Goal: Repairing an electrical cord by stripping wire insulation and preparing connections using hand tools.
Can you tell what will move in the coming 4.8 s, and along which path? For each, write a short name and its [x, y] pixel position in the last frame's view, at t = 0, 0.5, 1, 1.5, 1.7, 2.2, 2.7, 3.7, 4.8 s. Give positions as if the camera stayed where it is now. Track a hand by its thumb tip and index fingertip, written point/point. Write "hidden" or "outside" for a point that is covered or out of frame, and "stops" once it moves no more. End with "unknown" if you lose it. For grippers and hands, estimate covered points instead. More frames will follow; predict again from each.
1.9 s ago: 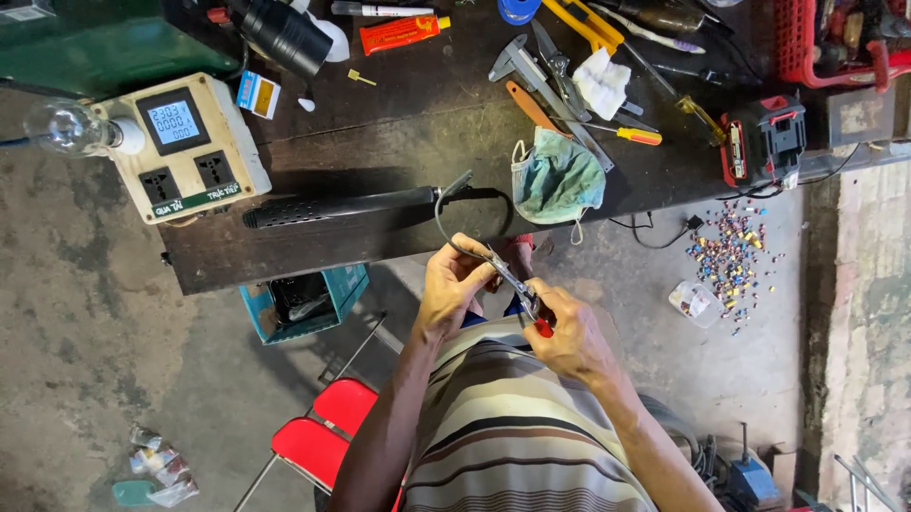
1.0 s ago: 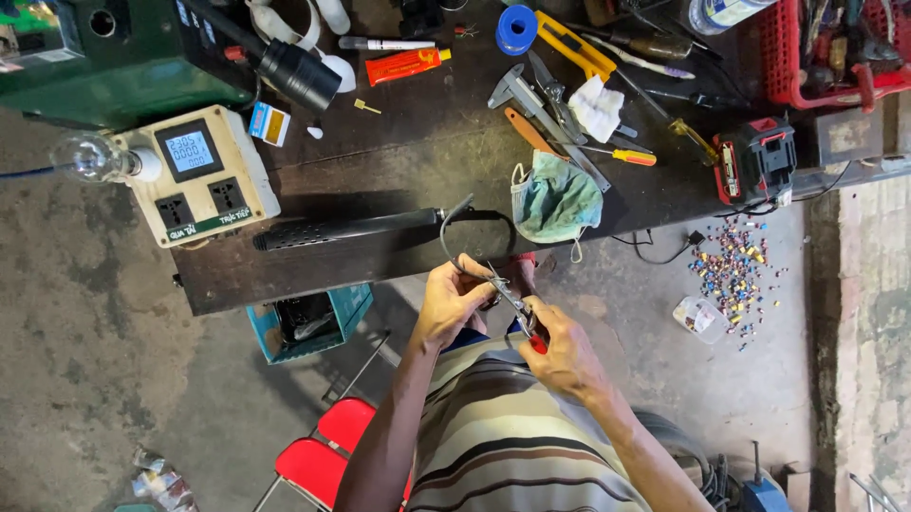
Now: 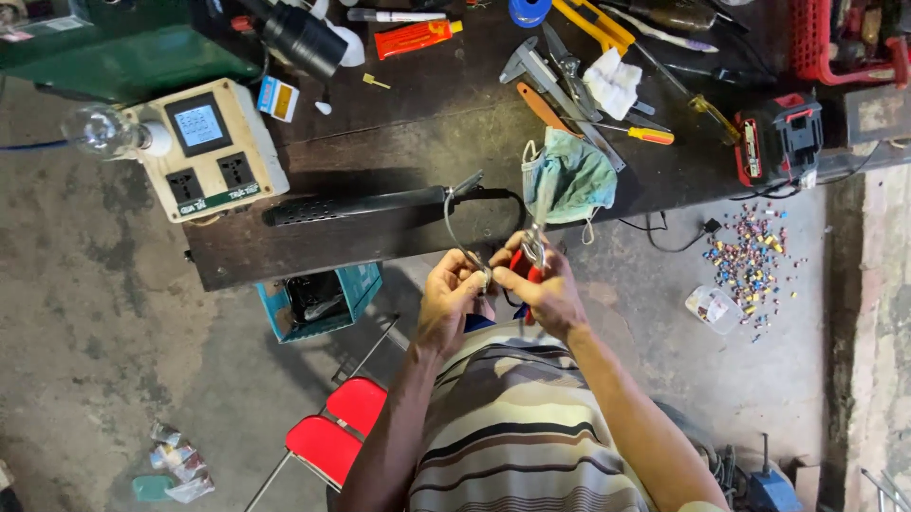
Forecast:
red-handled snips: [534, 247] [474, 227] [465, 238] [431, 252] [429, 251] [447, 233] [445, 219] [606, 182] [729, 161]
grey and black spliced electrical cord: [470, 256] [456, 266] [459, 269] [451, 270] [451, 270] [456, 271] [462, 241] [449, 253] [455, 301]
left hand: [490, 274]/[485, 270] [448, 284]/[457, 279] [462, 282]/[461, 279] [446, 290]/[450, 284] [451, 284]/[454, 279] [441, 284]/[443, 286] [432, 311]/[434, 310] [448, 272]/[443, 265] [464, 314]/[453, 306]
right hand: [487, 274]/[500, 252] [446, 259]/[458, 234] [454, 260]/[459, 238] [443, 273]/[452, 259] [443, 267]/[449, 253] [450, 258]/[458, 249] [456, 234]/[468, 221] [609, 188]/[633, 147] [680, 179]/[723, 144]

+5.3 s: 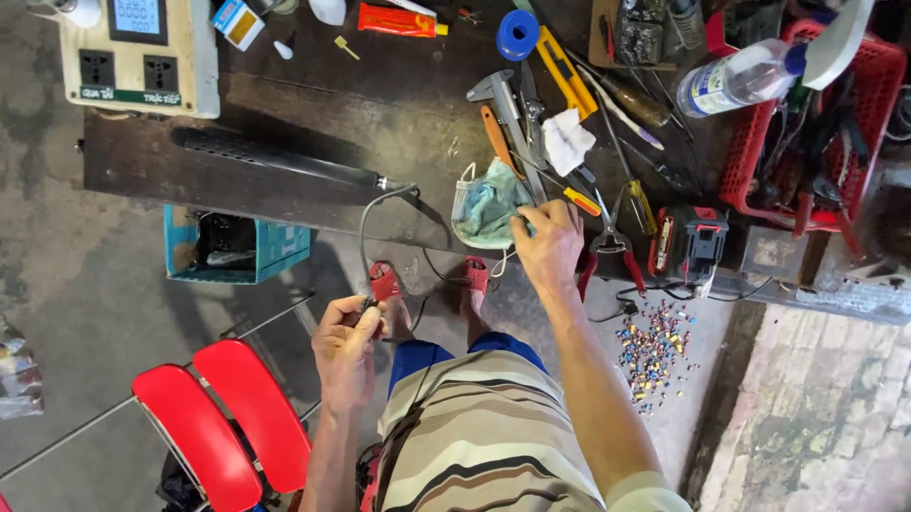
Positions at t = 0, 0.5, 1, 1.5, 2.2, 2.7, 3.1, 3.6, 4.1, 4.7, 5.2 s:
grey and black spliced electrical cord: [370, 290] [356, 291] [358, 295] [373, 276] [368, 272] [379, 271] [380, 262] [378, 263] [376, 272] [368, 271] [389, 272]
light blue-green face mask: [492, 206] [537, 173] [524, 173] stops
left hand: [378, 309]/[370, 303] [368, 300]/[359, 293] [353, 316]/[356, 291] [369, 305]/[373, 297] [363, 290]/[363, 286] [376, 290]/[379, 295] [390, 303]/[389, 289] [391, 296]/[396, 286] [374, 294]/[380, 292] [377, 287]/[379, 280] [375, 294]/[368, 279]
right hand: [515, 219]/[519, 214] [591, 203]/[594, 194] [446, 343]/[438, 339] [348, 287]/[341, 294] [357, 288]/[361, 299] [383, 291]/[387, 298] [383, 280]/[371, 273] [365, 282]/[359, 274] [370, 288]/[371, 263] [368, 288]/[366, 277] [398, 270]/[398, 279]

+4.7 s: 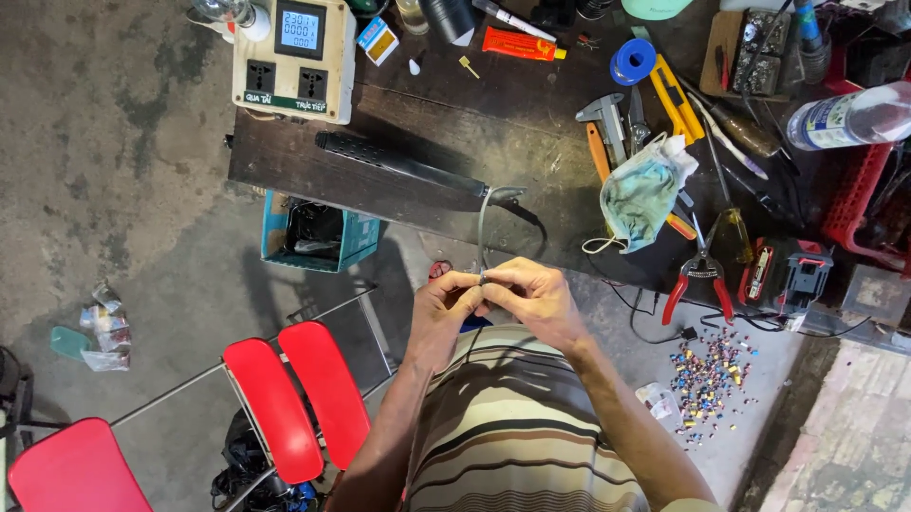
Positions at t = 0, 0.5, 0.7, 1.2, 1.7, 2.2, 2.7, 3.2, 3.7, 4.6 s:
left hand: [485, 289]/[487, 282] [483, 295]/[476, 280] [484, 291]/[482, 280] [489, 298]/[484, 287] [485, 295]/[487, 279] [497, 300]/[490, 294] [469, 280]/[459, 275] [496, 299]/[491, 292] [501, 292]/[494, 289] [490, 295]/[489, 281]
right hand: [484, 289]/[481, 278] [505, 275]/[504, 283] [502, 277]/[500, 287] [512, 249]/[503, 236] [489, 283]/[483, 283] [497, 273]/[490, 277] [499, 269]/[489, 285] [495, 275]/[487, 266] [497, 267]/[488, 257] [496, 273]/[490, 264]

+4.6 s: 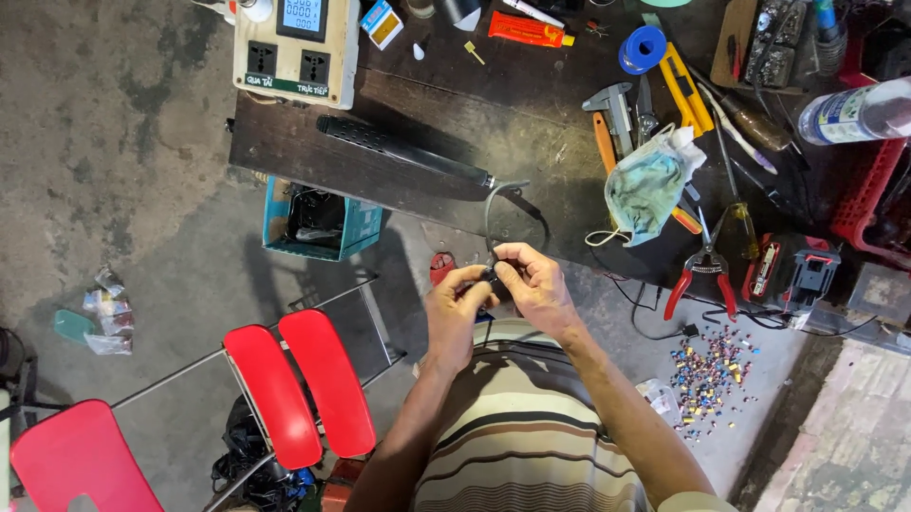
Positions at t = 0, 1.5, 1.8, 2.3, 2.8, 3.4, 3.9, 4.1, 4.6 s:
grey and black spliced electrical cord: [491, 266] [496, 272] [497, 274] [491, 269] [496, 265] [497, 267] [562, 229] [512, 245] [506, 255]
left hand: [491, 286]/[490, 271] [474, 270]/[480, 274] [473, 278]/[445, 257] [503, 285]/[498, 280] [476, 279]/[481, 280] [468, 282]/[471, 295] [430, 326]/[434, 329] [420, 304]/[412, 313] [503, 272]/[500, 264]
right hand: [498, 263]/[492, 255] [504, 269]/[498, 263] [503, 266]/[497, 261] [498, 267]/[491, 263] [504, 266]/[499, 254] [501, 271]/[494, 267] [557, 227]/[579, 226] [511, 242]/[509, 232] [510, 251]/[509, 239]

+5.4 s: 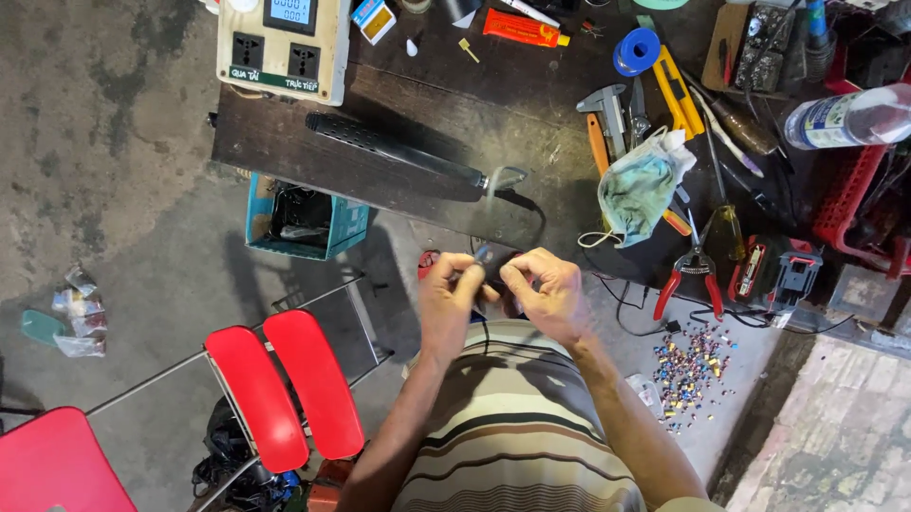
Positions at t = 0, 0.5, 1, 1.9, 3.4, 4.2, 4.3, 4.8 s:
grey and black spliced electrical cord: [483, 253] [491, 256] [496, 254] [503, 263] [492, 260] [468, 255] [465, 255] [478, 263]
left hand: [479, 267]/[483, 268] [483, 271]/[480, 266] [491, 271]/[492, 269] [480, 274]/[483, 277] [485, 271]/[484, 278] [461, 257]/[460, 260] [460, 260]/[458, 260] [473, 274]/[472, 272]
right hand: [502, 269]/[503, 282] [491, 266]/[490, 270] [506, 245]/[492, 260] [500, 269]/[490, 252] [492, 270]/[487, 273] [503, 271]/[502, 283] [506, 266]/[499, 271] [480, 278]/[477, 277]

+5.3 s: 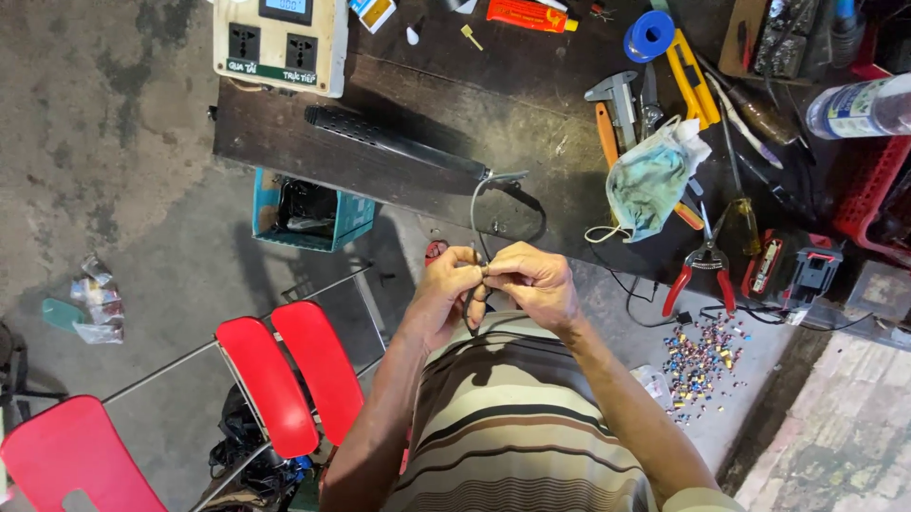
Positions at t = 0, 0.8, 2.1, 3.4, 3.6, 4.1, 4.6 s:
left hand: [482, 273]/[479, 259] [489, 255]/[493, 261] [494, 279]/[478, 269] [482, 271]/[466, 265] [481, 274]/[463, 268] [487, 270]/[475, 275] [480, 270]/[466, 271]
right hand: [484, 281]/[486, 276] [512, 266]/[512, 277] [502, 286]/[505, 263] [500, 276]/[494, 265] [486, 276]/[488, 274] [496, 280]/[501, 295] [481, 291]/[483, 273]

